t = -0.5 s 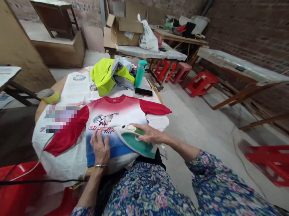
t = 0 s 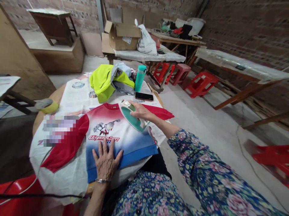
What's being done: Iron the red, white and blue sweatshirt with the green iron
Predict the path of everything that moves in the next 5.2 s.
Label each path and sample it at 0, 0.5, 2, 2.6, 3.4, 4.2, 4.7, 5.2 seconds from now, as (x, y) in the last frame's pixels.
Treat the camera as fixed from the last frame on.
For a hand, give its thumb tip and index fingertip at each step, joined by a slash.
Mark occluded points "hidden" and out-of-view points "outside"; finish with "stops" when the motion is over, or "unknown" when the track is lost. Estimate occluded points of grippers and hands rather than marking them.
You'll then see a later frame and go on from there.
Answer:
green and white iron: (133, 115) (131, 110) (140, 145) (141, 116) (139, 118) (135, 128) (139, 133) (142, 117)
left hand: (119, 150)/(113, 139) (118, 150)/(111, 139) (125, 152)/(108, 136) (123, 152)/(111, 137) (140, 160)/(149, 153) (142, 164)/(151, 157) stops
right hand: (132, 114)/(124, 105) (129, 107)/(124, 99) (141, 143)/(130, 129) (138, 111)/(136, 104) (134, 111)/(133, 104) (130, 122)/(130, 110) (135, 128)/(133, 115) (139, 111)/(138, 101)

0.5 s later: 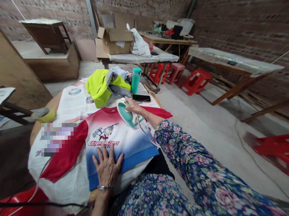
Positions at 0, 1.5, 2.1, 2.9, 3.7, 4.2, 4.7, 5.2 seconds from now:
green and white iron: (129, 113) (141, 147) (139, 118) (138, 120) (134, 130) (138, 135) (140, 119) (139, 129)
left hand: (119, 154)/(110, 143) (126, 155)/(108, 140) (124, 155)/(110, 141) (142, 162)/(150, 154) (144, 166)/(152, 158) stops
right hand: (127, 109)/(121, 102) (141, 144)/(129, 132) (136, 113)/(133, 106) (132, 114)/(130, 106) (129, 124)/(127, 112) (134, 130)/(131, 117) (136, 113)/(135, 103) (134, 125)/(130, 114)

